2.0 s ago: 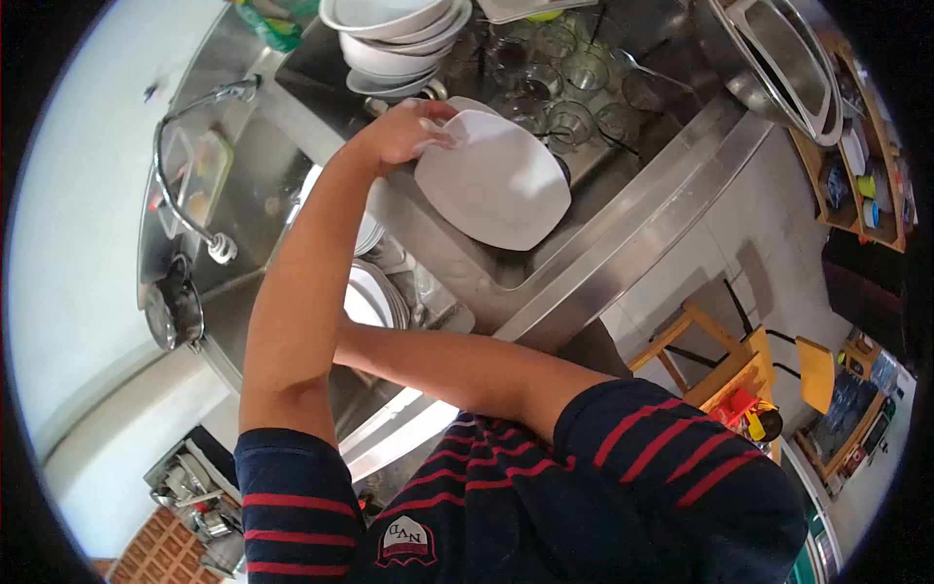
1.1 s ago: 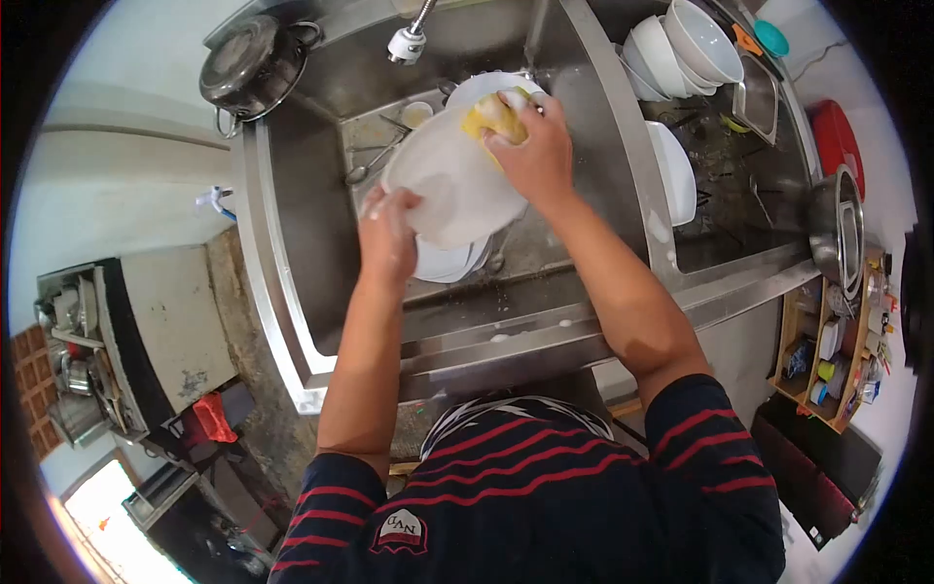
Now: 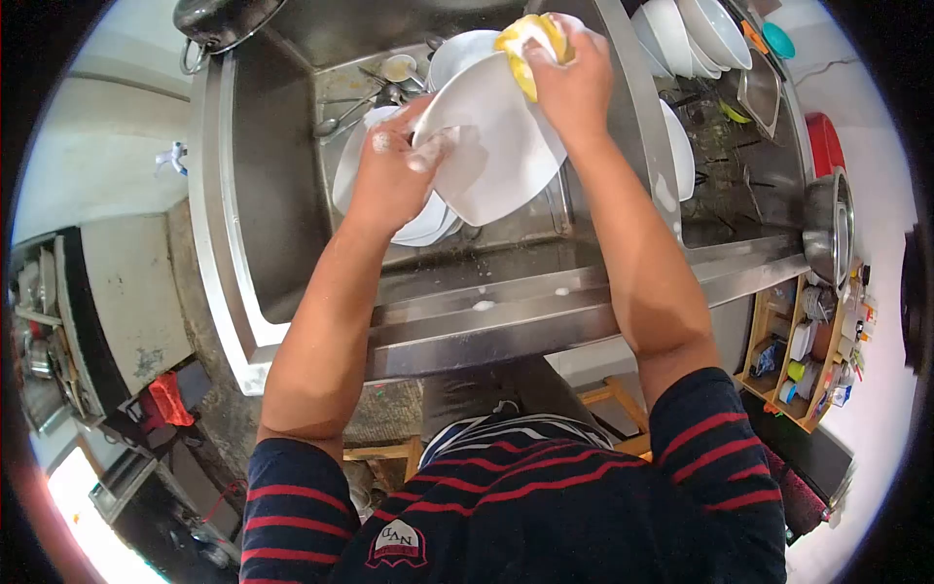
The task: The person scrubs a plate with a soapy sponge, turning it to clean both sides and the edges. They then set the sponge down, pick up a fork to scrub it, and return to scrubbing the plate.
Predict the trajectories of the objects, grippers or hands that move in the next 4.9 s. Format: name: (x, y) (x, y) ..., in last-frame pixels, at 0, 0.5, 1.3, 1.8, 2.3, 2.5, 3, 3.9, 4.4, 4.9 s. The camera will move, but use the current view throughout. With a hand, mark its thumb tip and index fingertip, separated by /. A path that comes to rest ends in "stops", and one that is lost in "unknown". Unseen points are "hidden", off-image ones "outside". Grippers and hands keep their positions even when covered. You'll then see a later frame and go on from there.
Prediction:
white rounded rectangular plate: (490, 139) (476, 135) (450, 103) (434, 120) (483, 169) (479, 161) (458, 141) (437, 139) (449, 140) (426, 122)
yellow soapy sponge: (531, 48) (507, 48) (412, 190) (489, 96) (453, 72) (451, 78) (434, 128) (430, 108) (490, 74) (448, 140)
left hand: (457, 131)/(455, 103) (440, 100)/(447, 95) (388, 111)/(400, 109) (382, 101)/(375, 96) (450, 129)/(435, 123) (442, 126)/(435, 123) (393, 86)/(400, 104) (385, 96)/(370, 99) (395, 96)/(385, 104) (361, 79)/(369, 97)
right hand: (513, 49)/(533, 14) (504, 51)/(524, 21) (430, 207)/(388, 166) (498, 113)/(475, 73) (458, 80)/(460, 41) (451, 93)/(448, 47) (445, 143)/(433, 97) (447, 123)/(436, 81) (486, 89)/(490, 52) (461, 163)/(435, 129)

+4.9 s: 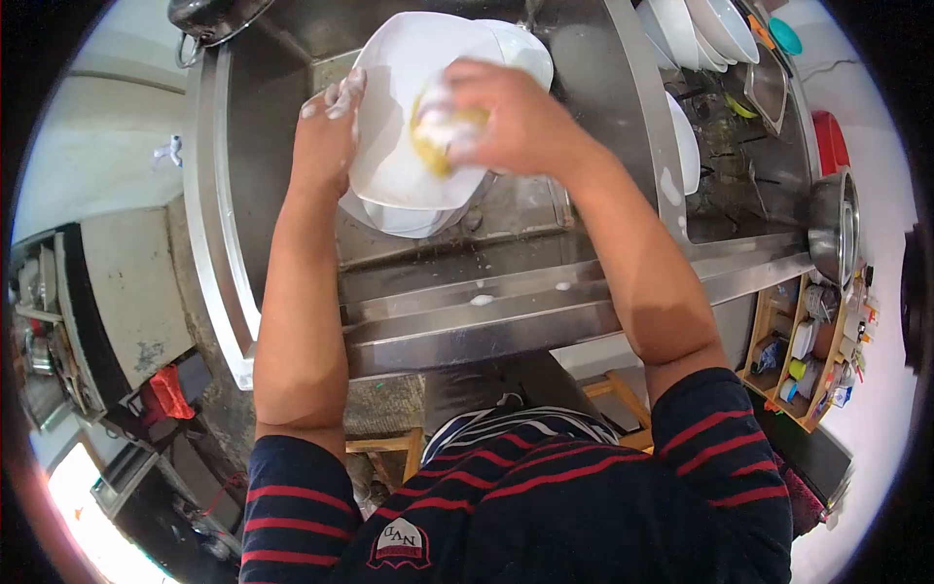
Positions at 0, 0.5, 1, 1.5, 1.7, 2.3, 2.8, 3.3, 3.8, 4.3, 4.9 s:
white rounded rectangular plate: (423, 111) (446, 133) (377, 89) (462, 151) (459, 152) (417, 105) (419, 117) (425, 123) (400, 111) (388, 121) (396, 120)
yellow soapy sponge: (445, 128) (470, 53) (422, 157) (455, 51) (452, 54) (400, 146) (509, 40) (525, 30) (334, 195) (374, 130) (346, 177)
left hand: (356, 67)/(365, 86) (403, 96)/(381, 94) (318, 73)/(327, 81) (427, 102)/(415, 92) (424, 105)/(426, 98) (370, 80)/(372, 81) (362, 90)/(363, 88) (447, 110)/(485, 142) (393, 101)/(461, 124) (387, 94)/(458, 116) (382, 98)/(459, 119)
right hand: (459, 152)/(431, 117) (471, 72)/(473, 30) (432, 167)/(409, 122) (464, 68)/(469, 25) (454, 79)/(451, 30) (425, 140)/(411, 96) (509, 43)/(511, 17) (541, 5)/outside (371, 231)/(343, 178) (390, 163)/(386, 93) (378, 186)/(376, 141)

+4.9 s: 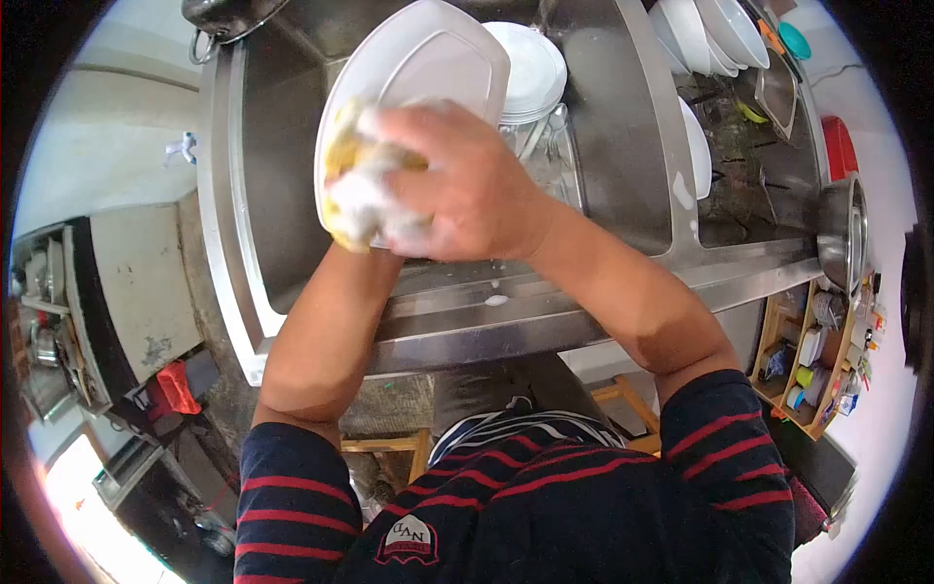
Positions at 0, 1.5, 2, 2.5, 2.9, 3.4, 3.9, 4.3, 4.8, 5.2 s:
white rounded rectangular plate: (414, 120) (502, 127) (489, 137) (487, 135) (474, 113) (445, 93) (464, 118) (482, 130) (466, 135) (414, 121)
yellow soapy sponge: (366, 175) (530, 34) (440, 72) (503, 34) (503, 39) (491, 53) (490, 42) (499, 48) (449, 67) (457, 138)
left hand: (401, 98)/(477, 120) (446, 86)/(475, 89) (473, 111)/(467, 101) (481, 119)/(475, 112) (468, 112)/(457, 93) (417, 78)/(406, 64) (410, 62)/(420, 77) (410, 68)/(430, 90) (401, 75)/(414, 75) (340, 74)/(355, 72)
right hand: (397, 184)/(397, 139) (535, 31)/(543, 3) (453, 94)/(462, 42) (489, 61)/(499, 23) (497, 56)/(509, 16) (483, 78)/(494, 37) (487, 73)/(498, 36) (485, 62)/(498, 36) (455, 97)/(454, 65) (473, 163)/(463, 138)

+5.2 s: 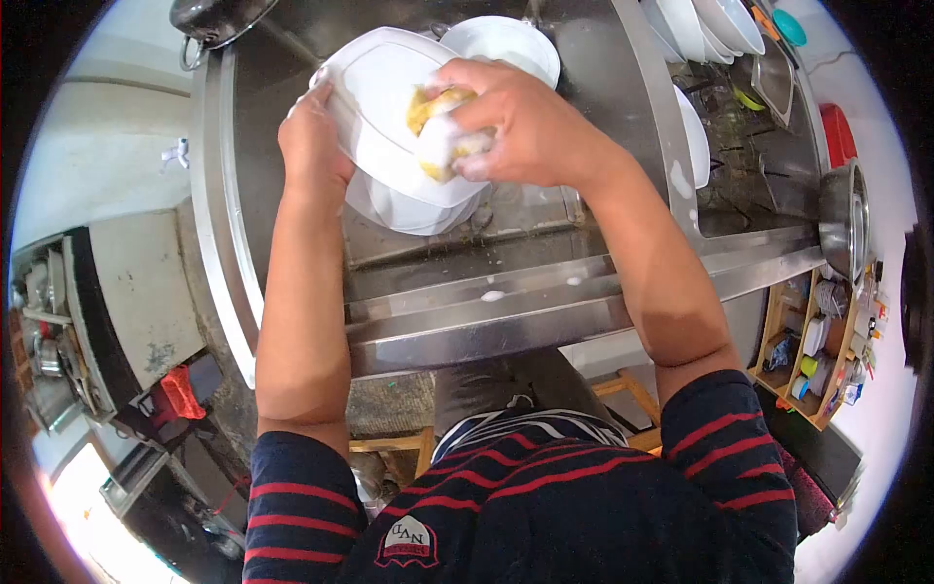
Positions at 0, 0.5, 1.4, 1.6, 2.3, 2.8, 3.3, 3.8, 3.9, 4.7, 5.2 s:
white rounded rectangular plate: (404, 117) (457, 136) (451, 132) (400, 103) (410, 102) (447, 139) (442, 179) (448, 51) (451, 61) (462, 126) (438, 86)
yellow soapy sponge: (445, 131) (484, 46) (483, 39) (474, 63) (493, 46) (496, 39) (483, 86) (584, 19) (579, 19) (475, 75) (533, 22)
left hand: (327, 73)/(343, 71) (391, 62)/(411, 67) (393, 63)/(408, 67) (306, 59)/(322, 57) (314, 52)/(335, 47) (401, 71)/(416, 70) (440, 116)/(431, 118) (377, 74)/(374, 50) (397, 85)/(396, 56) (433, 133)/(429, 105) (412, 73)/(399, 54)
right hand: (463, 156)/(452, 132) (476, 67)/(482, 37) (477, 53)/(478, 25) (477, 74)/(471, 44) (482, 34)/(479, 26) (493, 37)/(501, 31) (481, 126)/(466, 85) (562, 12)/(555, 5) (557, 9)/(560, 3) (471, 113)/(472, 64) (492, 31)/(501, 10)

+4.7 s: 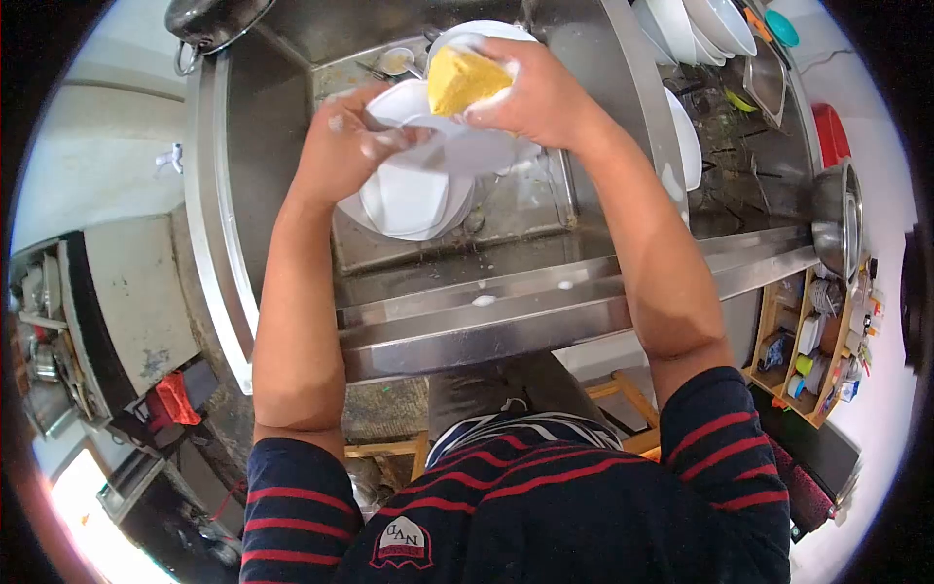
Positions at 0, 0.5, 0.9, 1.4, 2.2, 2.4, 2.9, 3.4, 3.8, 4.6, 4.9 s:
white rounded rectangular plate: (452, 131) (428, 92) (444, 128) (433, 145) (403, 91) (406, 73) (438, 91) (370, 144) (393, 173) (467, 129) (467, 129)
yellow soapy sponge: (466, 80) (523, 27) (473, 30) (478, 59) (393, 158) (398, 147) (423, 74) (481, 66) (485, 62) (698, 55) (764, 128)
left hand: (424, 139)/(420, 111) (403, 80)/(390, 60) (430, 144)/(439, 127) (432, 141)/(425, 117) (350, 93)/(373, 89) (341, 80)/(367, 76) (370, 72)/(388, 81) (338, 122)/(332, 127) (371, 162)/(358, 175) (642, 67)/(644, 57) (677, 96)/(673, 76)
right hand: (462, 119)/(462, 69) (482, 36)/(491, 15) (446, 53)/(467, 0) (469, 95)/(465, 50) (411, 169)/(378, 133) (406, 174)/(389, 116) (437, 103)/(433, 60) (478, 79)/(482, 45) (482, 84)/(487, 43) (708, 52)/(693, 44) (770, 119)/(763, 107)

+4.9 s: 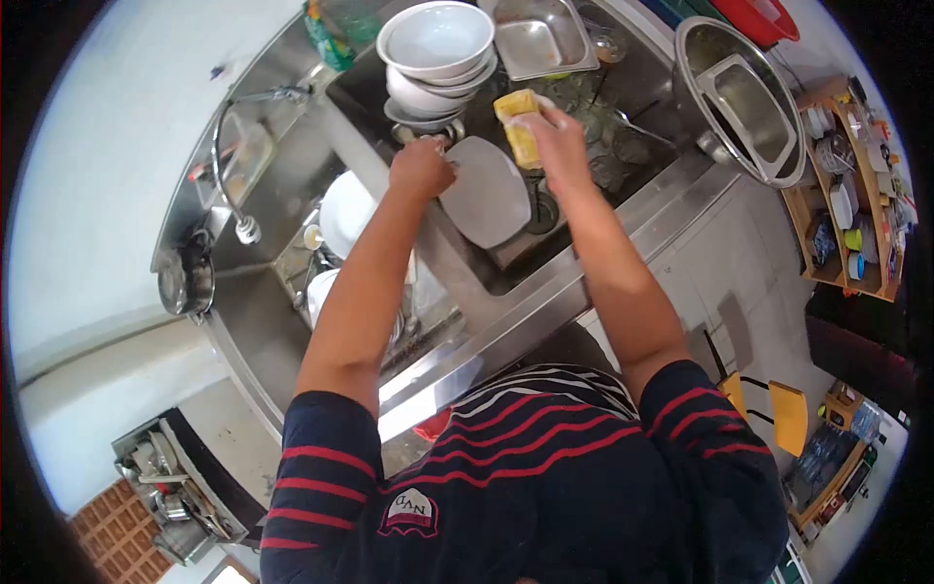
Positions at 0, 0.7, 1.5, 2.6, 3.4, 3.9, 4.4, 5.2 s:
yellow soapy sponge: (522, 126) (497, 136) (504, 130) (515, 127) (309, 259) (334, 289) (317, 282) (290, 269)
white rounded rectangular plate: (485, 191) (474, 214) (488, 217) (386, 236) (313, 297) (332, 298) (325, 297) (311, 296)
left hand: (452, 160)/(445, 141) (458, 150)/(454, 140) (474, 161)/(472, 150) (327, 236)/(330, 221) (273, 314)/(289, 302) (300, 310)/(275, 293) unknown
right hand: (514, 116)/(512, 102) (499, 125)/(491, 112) (507, 117)/(498, 105) (513, 113)/(511, 99) (316, 277)/(309, 259) (309, 286)/(309, 268) unknown

